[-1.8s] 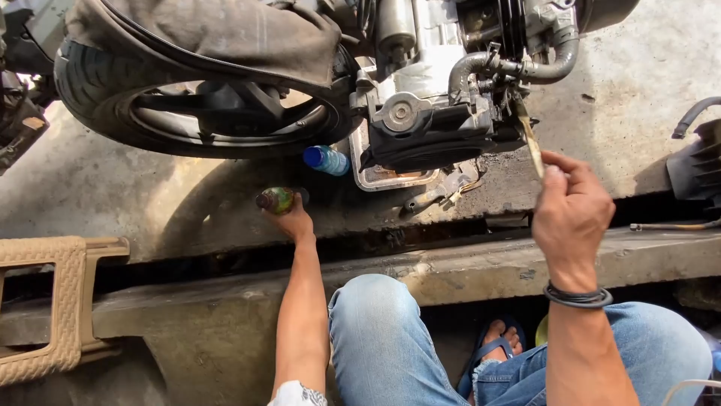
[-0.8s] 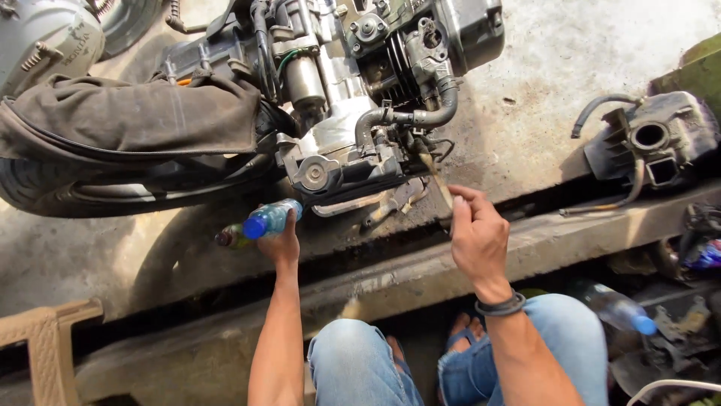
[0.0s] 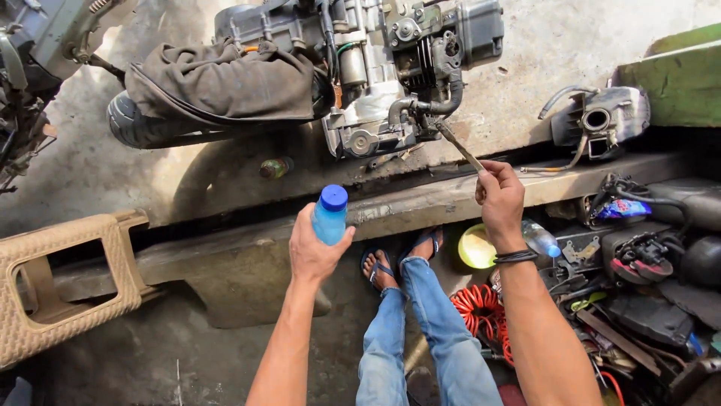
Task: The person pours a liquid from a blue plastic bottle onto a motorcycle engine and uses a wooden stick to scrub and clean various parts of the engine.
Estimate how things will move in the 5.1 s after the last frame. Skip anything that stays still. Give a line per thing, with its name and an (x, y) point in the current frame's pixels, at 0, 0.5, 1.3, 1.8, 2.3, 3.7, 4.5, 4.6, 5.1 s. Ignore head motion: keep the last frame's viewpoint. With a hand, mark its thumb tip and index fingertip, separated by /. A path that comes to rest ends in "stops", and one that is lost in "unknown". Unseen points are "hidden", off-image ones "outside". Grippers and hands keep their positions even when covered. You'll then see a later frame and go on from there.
blue plastic bottle: (329, 220) (297, 168) (264, 132) (268, 130) (280, 135) (297, 126) (303, 142) stops
wooden stick brush: (462, 149) (446, 96) (380, 93) (377, 93) (373, 97) (401, 79) (384, 111) (389, 104) (384, 110)
left hand: (352, 230)/(316, 205) (321, 169)/(292, 146) (268, 127)/(282, 106) (265, 115)/(282, 105) (273, 136)/(284, 112) (290, 130)/(294, 104) (318, 144)/(300, 122) stops
right hand: (483, 173)/(478, 166) (473, 93)/(474, 87) (393, 66)/(401, 78) (392, 65)/(401, 68) (385, 73)/(392, 74) (411, 52)/(415, 53) (403, 93)/(406, 94) (411, 79)/(413, 82) (405, 88)/(408, 87)

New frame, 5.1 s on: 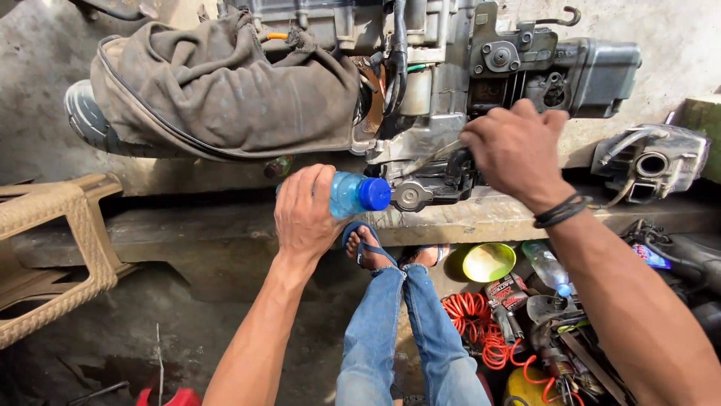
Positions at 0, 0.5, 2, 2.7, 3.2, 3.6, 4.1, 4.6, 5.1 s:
blue plastic bottle: (335, 194) (337, 194) (338, 182) (330, 152) (331, 156) (337, 168) (373, 225) (415, 288) (377, 225)
wooden stick brush: (437, 155) (439, 149) (446, 154) (447, 154) (456, 139) (448, 151) (486, 126) (487, 108) (458, 146)
left hand: (354, 197)/(333, 169) (356, 197)/(334, 171) (330, 180)/(351, 155) (348, 134)/(374, 136) (340, 136)/(368, 136) (342, 144)/(371, 143) (389, 207)/(376, 192) (442, 289)/(405, 261) (388, 234)/(363, 206)
right hand: (471, 136)/(473, 132) (473, 131)/(474, 130) (456, 128)/(477, 134) (458, 131)/(474, 129) (460, 116)/(481, 118) (452, 126)/(475, 121) (490, 96)/(503, 94) (500, 78)/(511, 79) (476, 131)/(484, 124)

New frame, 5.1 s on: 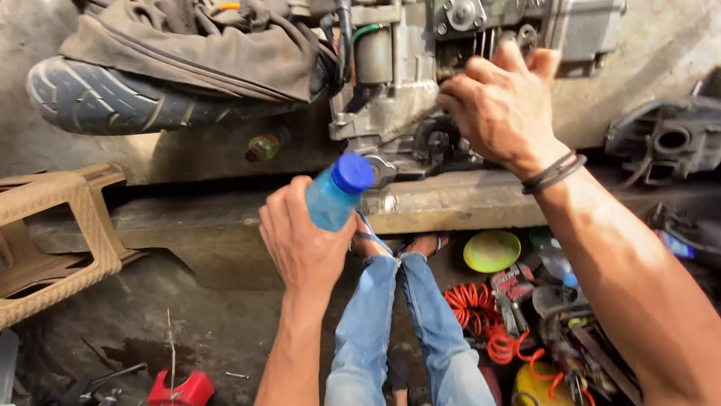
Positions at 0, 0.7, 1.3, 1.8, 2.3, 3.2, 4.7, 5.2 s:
blue plastic bottle: (327, 203) (284, 177) (274, 173) (270, 171) (267, 174) (292, 183) (313, 142) (310, 142)
wooden stick brush: (419, 117) (396, 87) (370, 96) (355, 99) (403, 91) (409, 119) hidden hidden
left hand: (343, 214)/(307, 181) (306, 190)/(284, 144) (302, 183)/(270, 138) (290, 172)/(264, 138) (256, 153)/(276, 136) (301, 158)/(295, 144) (324, 110)/(353, 99) (334, 119)/(351, 98)
right hand: (436, 100)/(447, 92) (425, 66)/(443, 79) (403, 84)/(408, 98) (381, 75)/(392, 108) (417, 83)/(440, 99) (439, 93)/(471, 92) (450, 56)/(455, 52) (424, 68)/(438, 68)

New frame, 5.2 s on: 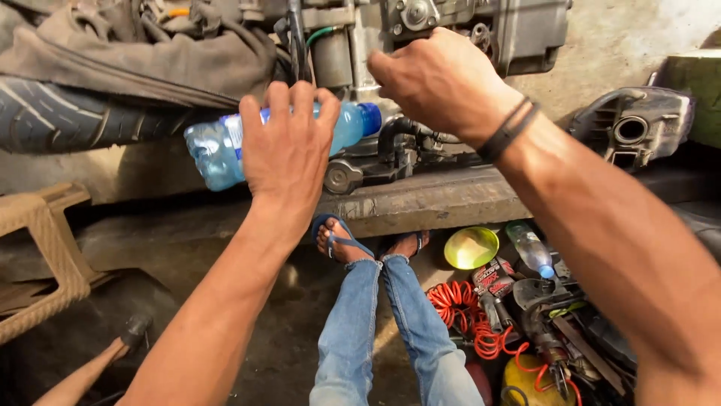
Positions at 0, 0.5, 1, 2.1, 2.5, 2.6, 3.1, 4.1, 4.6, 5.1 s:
blue plastic bottle: (279, 141) (291, 131) (295, 127) (341, 284) (396, 258) (396, 256) (407, 263) (397, 263) (401, 243) (408, 242)
wooden stick brush: hidden hidden hidden (531, 119) (483, 140) (471, 135) (451, 138) (466, 134) (468, 118) (466, 133)
left hand: (304, 117)/(320, 95) (301, 112)/(323, 94) (286, 142)/(271, 110) (372, 276)/(328, 257) (417, 257)/(385, 232) (422, 257)/(386, 231) (431, 264)/(397, 238) (418, 246)/(417, 235) (419, 244)/(402, 225) (421, 245)/(398, 221)
right hand: (394, 63)/(408, 63) (399, 67)/(405, 73) (418, 77)/(415, 76) (580, 112)/(565, 112) (510, 138)/(504, 140) (492, 127)/(486, 130) (471, 127)/(463, 131) (472, 121)/(466, 137) (475, 119)/(470, 144) (477, 126)/(476, 137)

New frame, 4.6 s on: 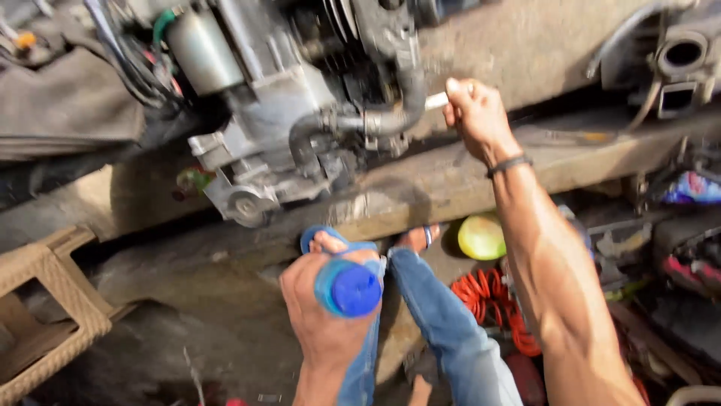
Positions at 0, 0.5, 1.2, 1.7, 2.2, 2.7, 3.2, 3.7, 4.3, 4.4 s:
blue plastic bottle: (344, 289) (354, 286) (348, 291) (346, 307) (341, 330) (342, 328) (350, 322) (337, 298) (318, 266) (322, 261)
wooden stick brush: (435, 101) (438, 120) (465, 85) (445, 67) (451, 180) (414, 208) (495, 172) (641, 171) (442, 123) (440, 116)
black engine cable: hidden hidden hidden (435, 84) (426, 169) (404, 190) (437, 171) (452, 72) stops
left hand: (372, 284)/(341, 267) (378, 284)/(332, 264) (377, 281)/(325, 264) (383, 303)/(323, 276) (375, 321)/(318, 303) (372, 319)/(317, 304) (385, 321)/(328, 298) (369, 308)/(310, 283) (344, 291)/(287, 258) (350, 292)/(292, 261)
right hand: (443, 101)/(443, 134) (450, 109)/(452, 123) (505, 79)/(510, 99) (429, 111)/(437, 89) (445, 214)/(452, 203) (392, 238)/(403, 220) (467, 214)/(471, 200) (574, 178)/(604, 170) (468, 112)/(456, 115) (456, 105)/(446, 114)

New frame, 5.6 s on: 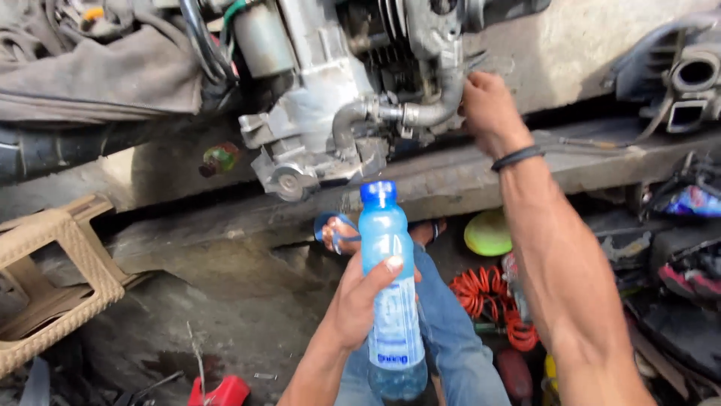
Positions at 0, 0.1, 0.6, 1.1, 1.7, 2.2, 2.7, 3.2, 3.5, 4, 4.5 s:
blue plastic bottle: (390, 291) (394, 296) (399, 284) (421, 291) (492, 278) (494, 282) (478, 269) (468, 281) (443, 286) (394, 325) (390, 296)
wooden stick brush: (465, 77) (472, 91) (477, 87) (465, 114) (468, 98) (469, 102) (473, 105) (459, 117) (482, 116) (422, 146) (424, 153)
left hand: (402, 263)/(413, 273) (405, 263)/(412, 271) (412, 260)/(415, 264) (428, 240)/(435, 249) (461, 212)/(525, 253) (456, 224)/(526, 259) (448, 229)/(505, 257) (441, 222)/(494, 242) (450, 252)/(475, 259) (412, 296)/(419, 281) (393, 262)/(421, 269)
right hand: (455, 87)/(458, 104) (461, 90)/(465, 103) (468, 87)/(476, 103) (469, 106)/(470, 110) (467, 87)/(470, 103) (465, 100)/(468, 112) (480, 100)/(474, 113) (477, 101)/(467, 109) (510, 117)/(502, 114) (470, 158)/(465, 146) (448, 169)/(444, 172)

